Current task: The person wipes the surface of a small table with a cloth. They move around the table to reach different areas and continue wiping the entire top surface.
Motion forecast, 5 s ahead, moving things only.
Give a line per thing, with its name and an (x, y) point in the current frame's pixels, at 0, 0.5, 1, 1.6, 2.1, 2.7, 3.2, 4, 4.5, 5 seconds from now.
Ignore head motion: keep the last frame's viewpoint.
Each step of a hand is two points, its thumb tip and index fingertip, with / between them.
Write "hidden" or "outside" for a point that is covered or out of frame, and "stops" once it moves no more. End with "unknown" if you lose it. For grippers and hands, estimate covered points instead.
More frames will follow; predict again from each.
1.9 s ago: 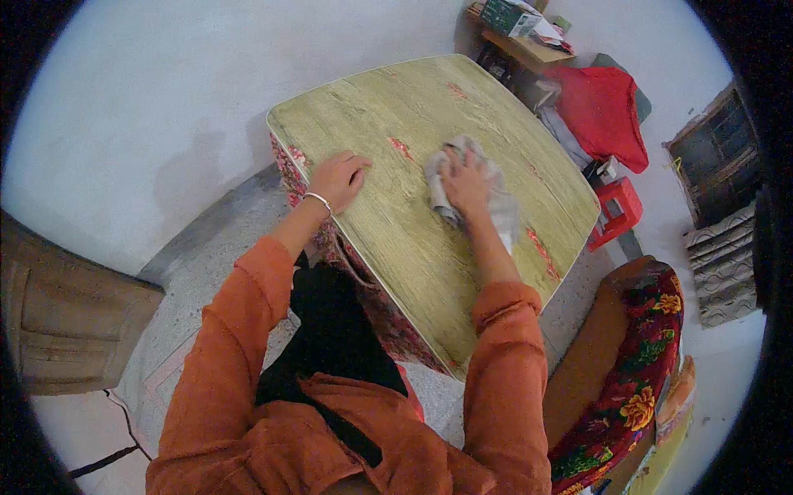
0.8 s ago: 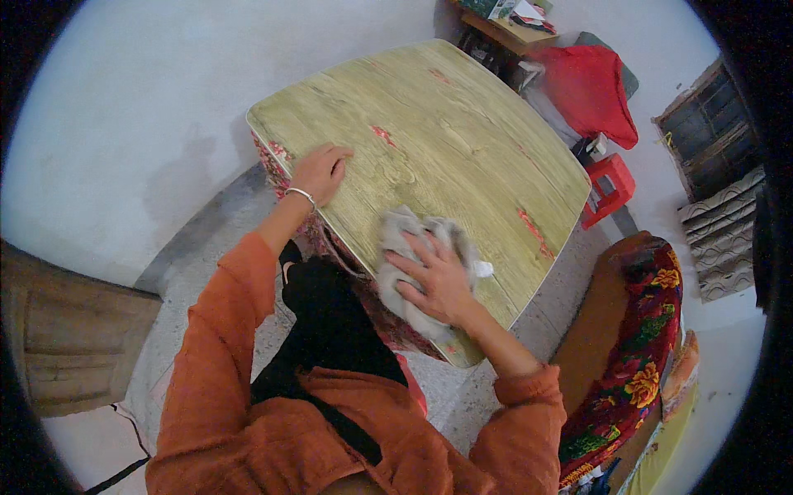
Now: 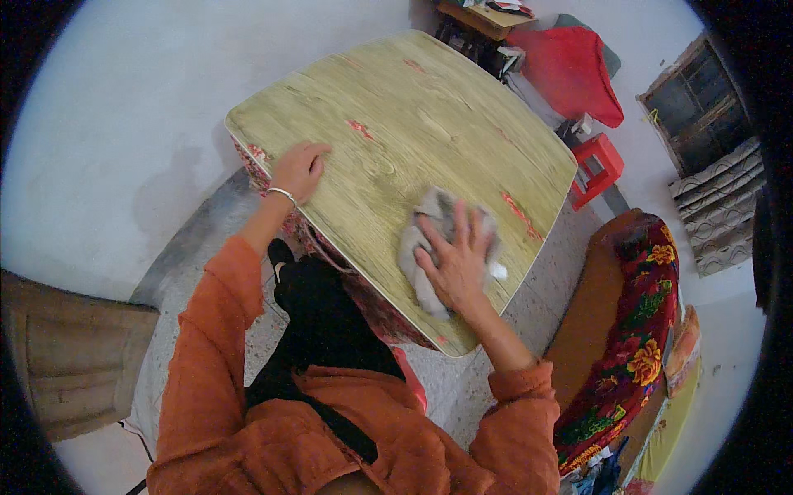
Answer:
grey cleaning cloth: (446, 247) (458, 263) (497, 217) (530, 216) (481, 287) (474, 257) (503, 230) (448, 229) (503, 249) (414, 258)
right hand: (419, 253)/(425, 220) (442, 267)/(451, 236) (493, 205)/(498, 186) (536, 209)/(543, 194) (478, 296)/(480, 274) (437, 255)/(444, 228) (482, 212)/(494, 197) (413, 229)/(417, 205) (490, 248)/(497, 229) (386, 284)/(377, 263)

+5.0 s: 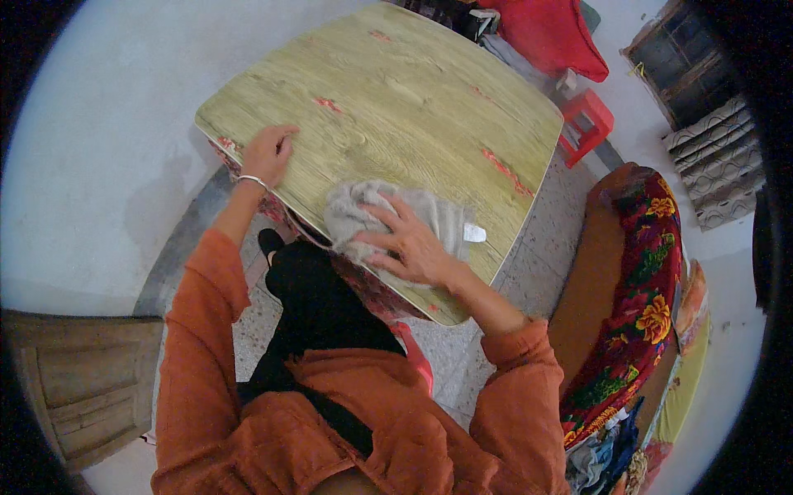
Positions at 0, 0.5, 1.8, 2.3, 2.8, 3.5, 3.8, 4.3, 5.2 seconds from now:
grey cleaning cloth: (396, 228) (478, 152) (445, 230) (361, 190) (446, 139) (417, 136) (328, 193) (398, 112) (478, 166)
right hand: (370, 258)/(359, 238) (492, 157)/(483, 127) (438, 255)/(439, 225) (356, 215)/(347, 187) (424, 133)/(433, 116) (395, 140)/(401, 118) (329, 220)/(319, 196) (375, 110)/(385, 95) (458, 175)/(467, 157)

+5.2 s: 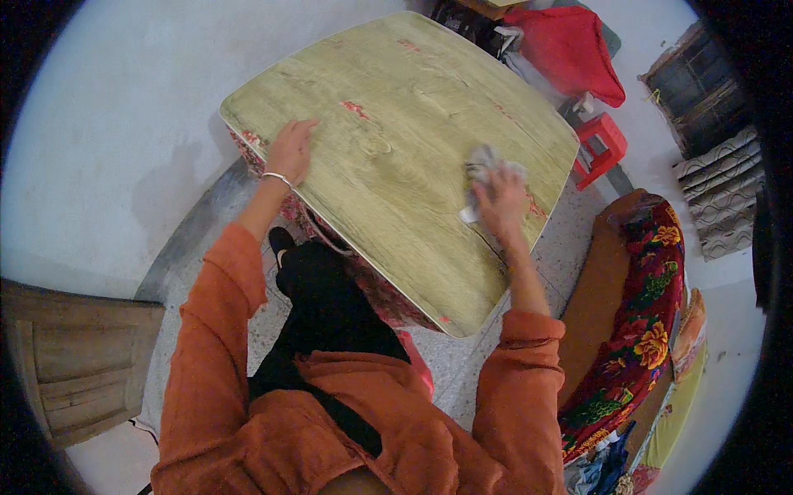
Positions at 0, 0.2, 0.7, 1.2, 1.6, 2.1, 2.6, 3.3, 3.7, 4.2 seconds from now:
grey cleaning cloth: (493, 183) (438, 263) (517, 199) (503, 197) (447, 238) (418, 169) (470, 146) (457, 152) (375, 174) (416, 174)
right hand: (473, 191)/(483, 174) (428, 289)/(430, 264) (502, 200)/(512, 185) (491, 185)/(504, 171) (431, 246)/(438, 221) (400, 172)/(407, 152) (455, 131)/(466, 124) (445, 140)/(456, 126) (365, 180)/(363, 159) (400, 163)/(406, 145)

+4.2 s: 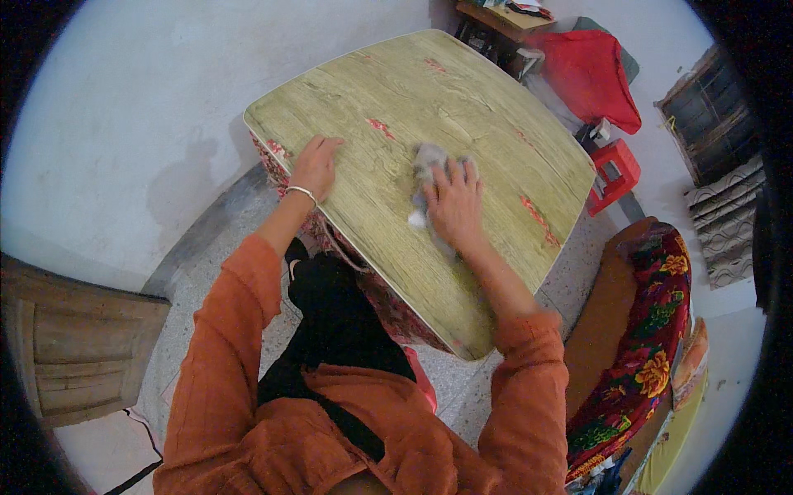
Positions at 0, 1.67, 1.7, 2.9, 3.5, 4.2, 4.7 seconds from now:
grey cleaning cloth: (440, 196) (382, 215) (390, 228) (470, 201) (467, 222) (466, 220) (447, 263)
right hand: (425, 185)/(432, 166) (380, 244)/(377, 212) (382, 262)/(378, 229) (520, 146)/(515, 158) (522, 199)/(516, 189) (504, 208)/(508, 194) (441, 260)/(455, 225)

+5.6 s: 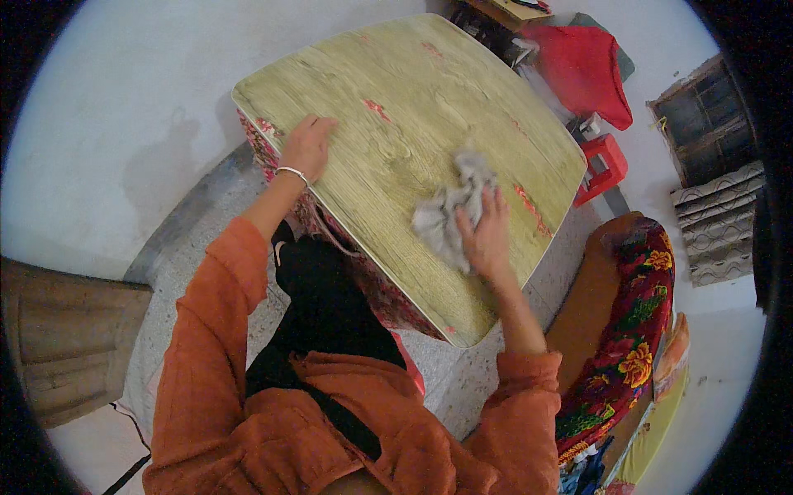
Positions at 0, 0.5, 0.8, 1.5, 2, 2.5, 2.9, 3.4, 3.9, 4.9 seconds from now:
grey cleaning cloth: (457, 214) (431, 219) (526, 215) (506, 259) (554, 202) (444, 292) (366, 224) (509, 198) (471, 253) (491, 151)
right hand: (454, 212)/(482, 189) (414, 251)/(437, 209) (518, 208)/(546, 202) (496, 263)/(522, 246) (544, 196)/(567, 189) (426, 334)/(443, 290) (356, 254)/(357, 209) (501, 195)/(521, 183) (471, 260)/(492, 230) (477, 143)/(502, 133)

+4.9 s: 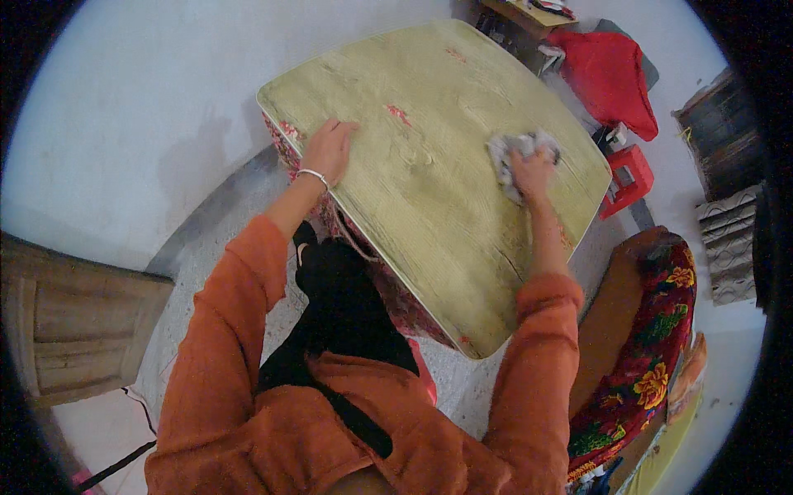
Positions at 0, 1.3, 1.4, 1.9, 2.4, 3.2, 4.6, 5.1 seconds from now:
grey cleaning cloth: (522, 162) (534, 292) (534, 294) (595, 208) (501, 258) (492, 244) (456, 189) (447, 168)
left hand: (344, 137)/(354, 127) (350, 135)/(359, 127) (348, 135)/(358, 126) (348, 134)/(358, 125) (346, 137)/(358, 127) (348, 138)/(358, 128) (405, 176)/(409, 159) (371, 135)/(363, 118)
right hand: (508, 153)/(533, 144) (526, 295)/(555, 282) (531, 291)/(555, 281) (589, 196)/(610, 199) (496, 281)/(508, 246) (490, 258)/(506, 221) (489, 178)/(495, 163) (550, 184)/(572, 177)

